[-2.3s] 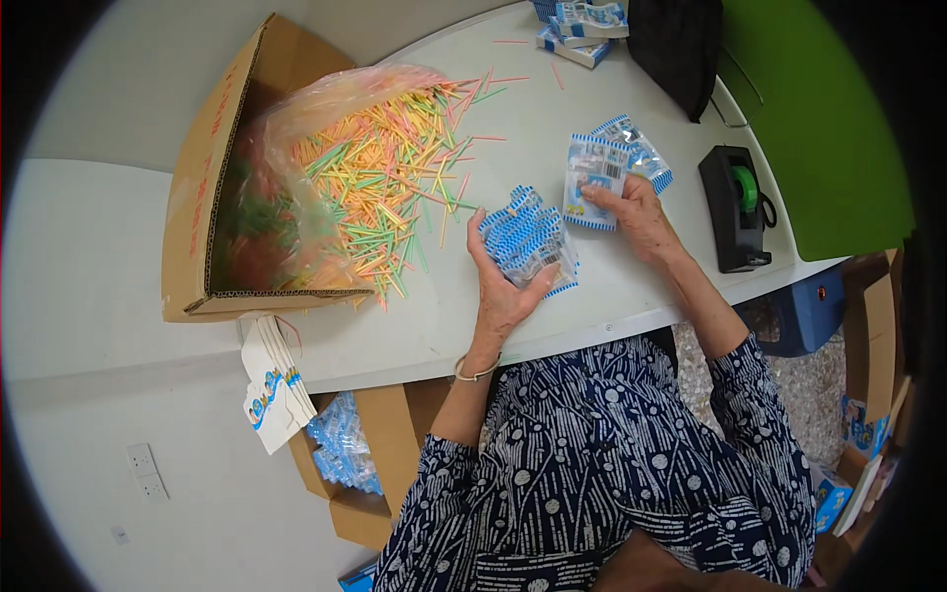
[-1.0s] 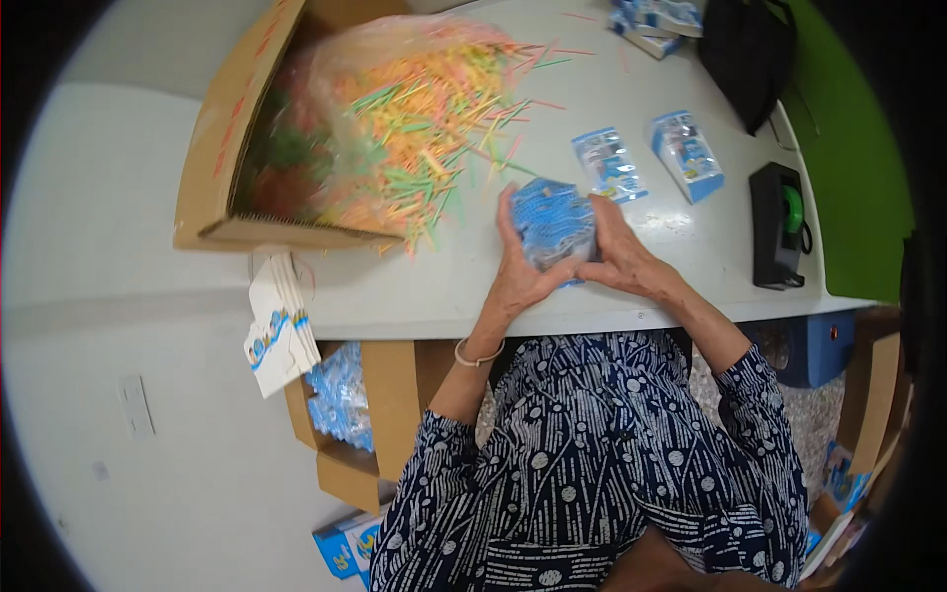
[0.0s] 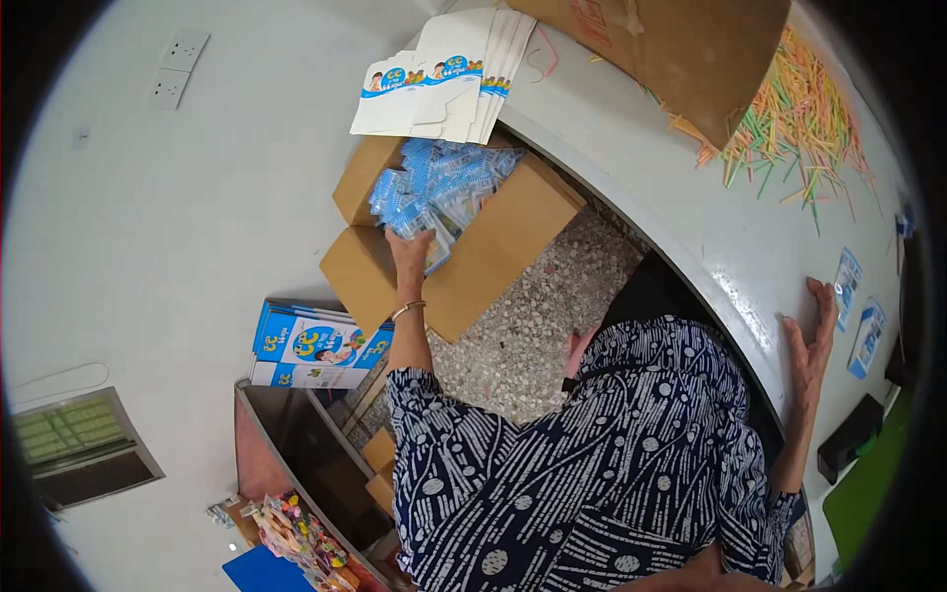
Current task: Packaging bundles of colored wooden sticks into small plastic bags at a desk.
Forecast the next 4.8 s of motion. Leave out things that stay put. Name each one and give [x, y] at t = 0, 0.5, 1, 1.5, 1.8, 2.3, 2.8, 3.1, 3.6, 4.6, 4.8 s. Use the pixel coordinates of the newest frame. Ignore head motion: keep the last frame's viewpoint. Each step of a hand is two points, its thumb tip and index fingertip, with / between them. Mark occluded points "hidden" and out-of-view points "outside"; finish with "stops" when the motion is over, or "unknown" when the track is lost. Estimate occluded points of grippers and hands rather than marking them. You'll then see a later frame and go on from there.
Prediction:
stack of blue-edged plastic bags: [410, 215] [402, 210] [526, 231] stops
small blue-edged plastic bag: [845, 289] [845, 289] [845, 289] [845, 289] [828, 276] [831, 268] [821, 282] [813, 279] [802, 256] stops
left hand: [431, 229]/[398, 218] [438, 238]/[400, 222] [440, 234]/[423, 218] [657, 326]/[659, 313] [764, 304]/[778, 293] [832, 259]/[828, 243] [828, 259]/[827, 254] [818, 249]/[822, 246] [821, 185]/[817, 178] [744, 34]/[730, 12] [736, 30]/[726, 11]
right hand: [790, 322]/[824, 280] [789, 320]/[822, 278] [794, 335]/[841, 297] [831, 323]/[856, 309] [825, 285]/[841, 284] [827, 295]/[841, 285] [822, 286]/[818, 280] [819, 282]/[814, 277] [812, 267]/[803, 275] [810, 261]/[802, 268] [810, 260]/[803, 268]

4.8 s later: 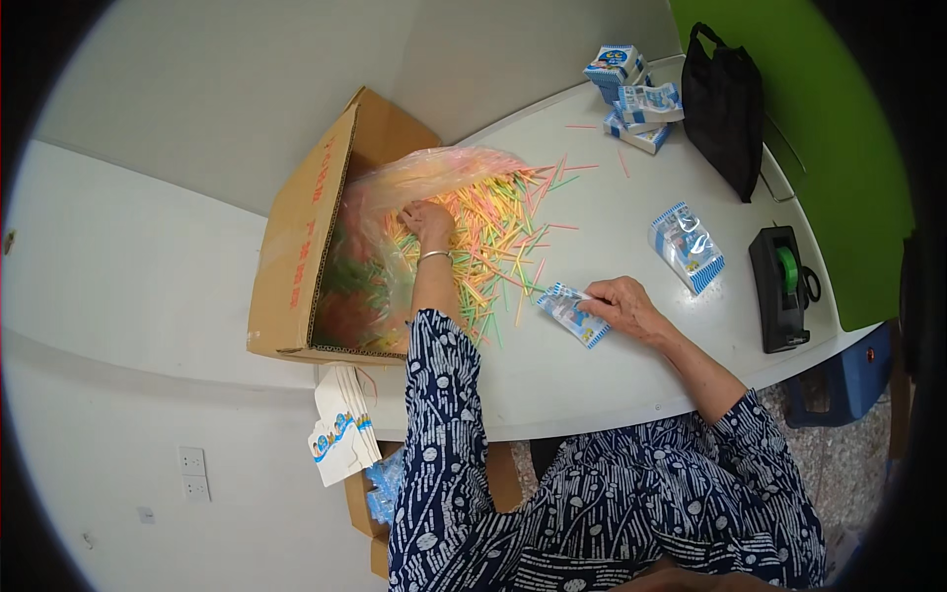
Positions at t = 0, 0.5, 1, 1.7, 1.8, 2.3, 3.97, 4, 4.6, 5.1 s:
small blue-edged plastic bag: [574, 314] [579, 303] [570, 245] [561, 240] [562, 239] [544, 244] [570, 304] stops
bundle of colored sticks: hidden [420, 226] [510, 242] [524, 255] [526, 254] [486, 250] [524, 270] [524, 270] [568, 303] [570, 309]
left hand: [439, 216]/[426, 208] [443, 214]/[434, 209] [498, 229]/[512, 223] [535, 244]/[540, 235] [532, 244]/[541, 236] [466, 232]/[480, 229] [510, 251]/[530, 251] [513, 253]/[531, 252] [534, 275]/[541, 257] [560, 291]/[546, 261]
right hand: [586, 305]/[598, 309] [588, 296]/[599, 305] [575, 247]/[566, 244] [565, 242]/[553, 237] [564, 242]/[552, 237] [550, 241]/[542, 238] [577, 301]/[571, 307] [577, 301]/[571, 307] [577, 298]/[568, 296] [570, 316]/[571, 318]

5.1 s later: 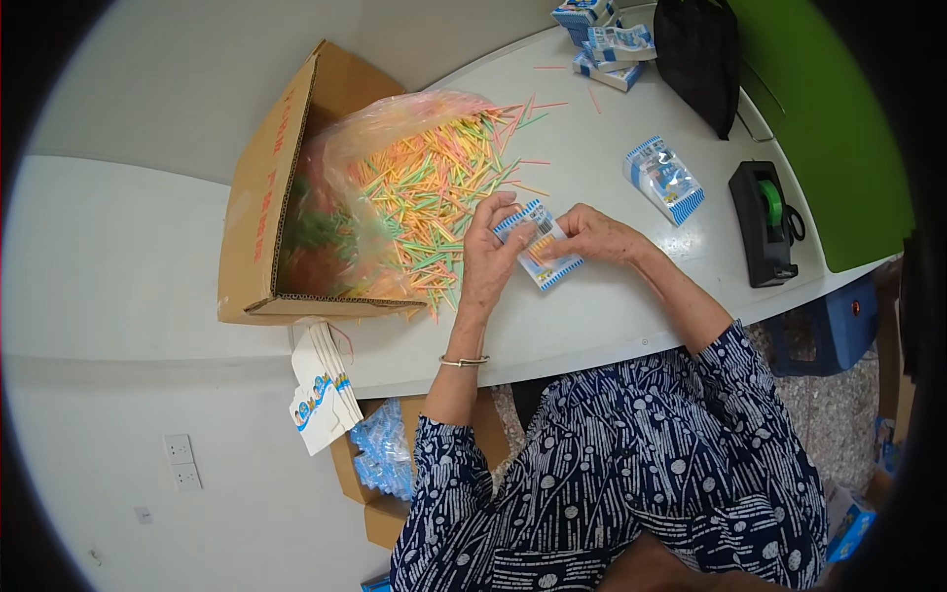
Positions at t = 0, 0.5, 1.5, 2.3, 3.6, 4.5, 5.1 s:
small blue-edged plastic bag: [537, 244] [546, 251] [549, 254] [552, 246] [575, 296] stops
small blue-edged plastic bag: [664, 181] [664, 181] [664, 181] [664, 181] [661, 179] [595, 192] [558, 235]
bundle of colored sticks: [542, 249] [548, 257] [552, 260] [555, 250] [577, 297] stops
left hand: [529, 226]/[513, 197] [517, 228]/[515, 213] [473, 205]/[460, 194] [538, 241]/[524, 219] [518, 227]/[478, 213] [474, 235]/[484, 209] [534, 224]/[535, 221]
right hand: [543, 252]/[543, 255] [550, 263]/[552, 265] [553, 267]/[557, 269] [554, 258]/[551, 259] [677, 172]/[687, 166] [620, 174]/[617, 169] [568, 230]/[573, 233]

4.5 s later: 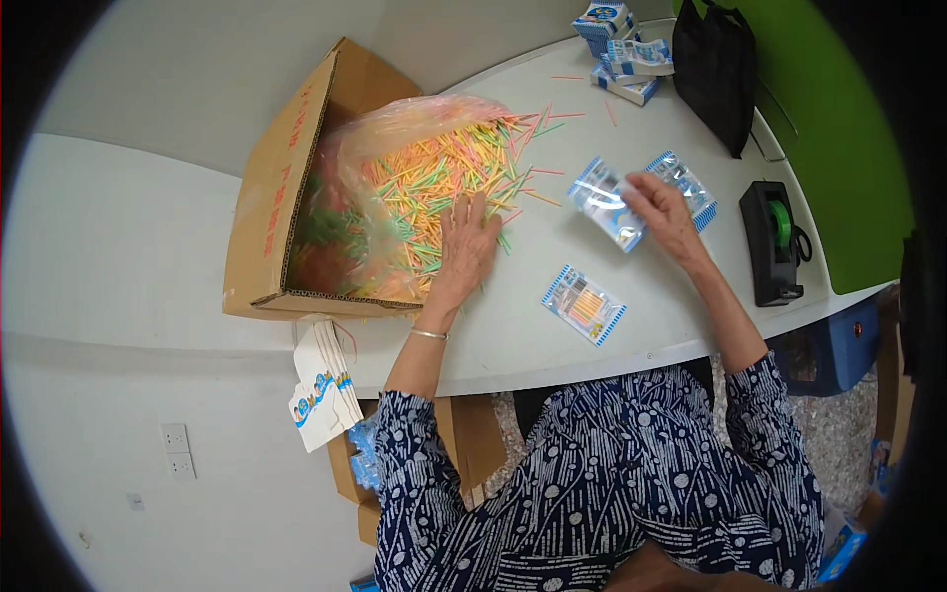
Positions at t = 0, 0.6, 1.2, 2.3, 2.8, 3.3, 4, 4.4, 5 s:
small blue-edged plastic bag: [610, 204] [571, 244] [573, 240] [569, 239] [573, 237] [560, 239] [508, 156] [496, 176] [543, 179]
bundle of colored sticks: hidden hidden hidden hidden hidden [425, 162] [521, 215] [527, 235] [520, 217]
left hand: [487, 240]/[498, 215] [548, 232]/[548, 229] [508, 226]/[489, 187] [470, 158]/[454, 161] [477, 151]/[465, 153] [439, 164]/[432, 174] [528, 211]/[538, 216] [536, 210]/[544, 215] [532, 212]/[535, 214]
right hand: [635, 187]/[632, 183] [581, 239]/[586, 244] [583, 234]/[593, 250] [580, 233]/[588, 248] [580, 232]/[586, 246] [574, 231]/[582, 245] [514, 163]/[505, 164] [506, 182]/[503, 192] [552, 178]/[553, 189]

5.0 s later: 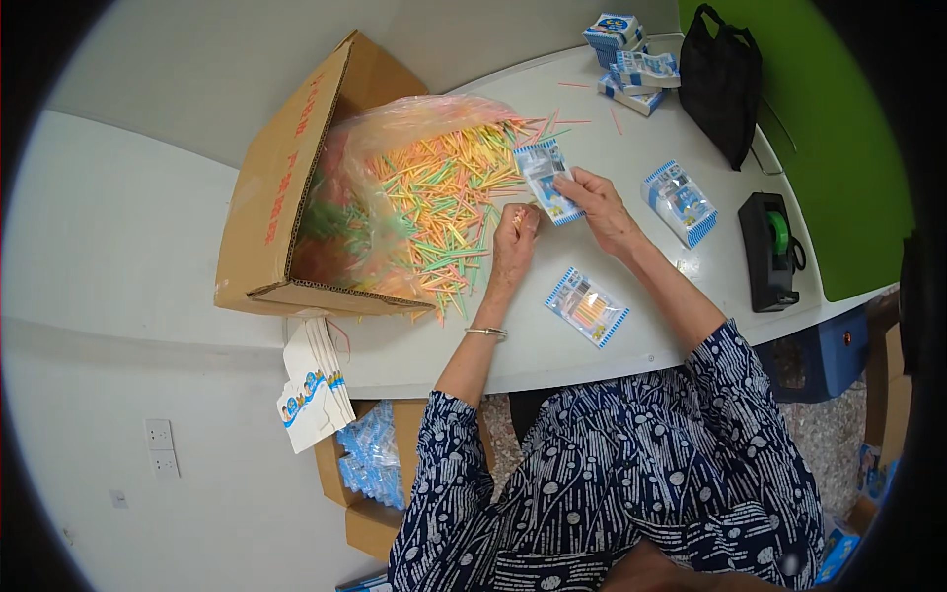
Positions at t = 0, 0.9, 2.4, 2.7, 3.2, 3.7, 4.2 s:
small blue-edged plastic bag: [549, 182] [563, 253] [598, 212] [593, 221] [570, 240] [570, 254] [571, 269]
bundle of colored sticks: [519, 221] [520, 219] [601, 217] [596, 227] [576, 248] [575, 264] [579, 276]
left hand: [532, 216]/[534, 218] [509, 193]/[528, 199] [518, 262]/[518, 257] [511, 259]/[515, 253] [524, 192]/[489, 150] [558, 237]/[557, 221] [572, 257]/[559, 224]
right hand: [556, 183]/[556, 194] [570, 251]/[568, 260] [612, 209]/[598, 214] [610, 215]/[598, 224] [588, 238]/[581, 248] [584, 250]/[568, 246] [579, 285]/[576, 288]

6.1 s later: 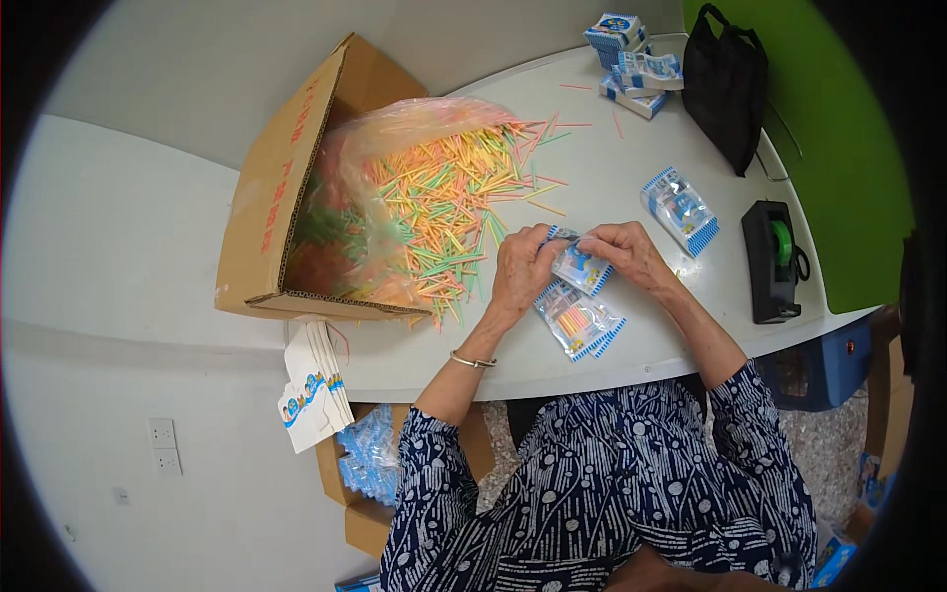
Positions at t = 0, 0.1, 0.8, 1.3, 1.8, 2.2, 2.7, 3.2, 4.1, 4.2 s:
small blue-edged plastic bag: [579, 262] [577, 262] [591, 240] [578, 244] [574, 247] [575, 246] [576, 236] [545, 193] [553, 248] [555, 247]
bundle of colored sticks: hidden hidden hidden hidden hidden hidden [457, 172] [508, 200] [491, 195] [499, 198]
left hand: [560, 244]/[559, 242] [559, 245]/[555, 244] [569, 228]/[564, 219] [521, 205]/[511, 183] [497, 196]/[495, 175] [497, 180]/[497, 171] [465, 165]/[467, 166] [512, 193]/[513, 179] [463, 170]/[487, 174] [476, 175]/[497, 177]
right hand: [586, 247]/[585, 251] [585, 246]/[583, 253] [599, 233]/[595, 232] [589, 246]/[604, 252] [583, 252]/[600, 257] [583, 251]/[599, 256] [588, 234]/[596, 252] [546, 191]/[534, 189] [561, 240]/[559, 250] [562, 242]/[559, 252]

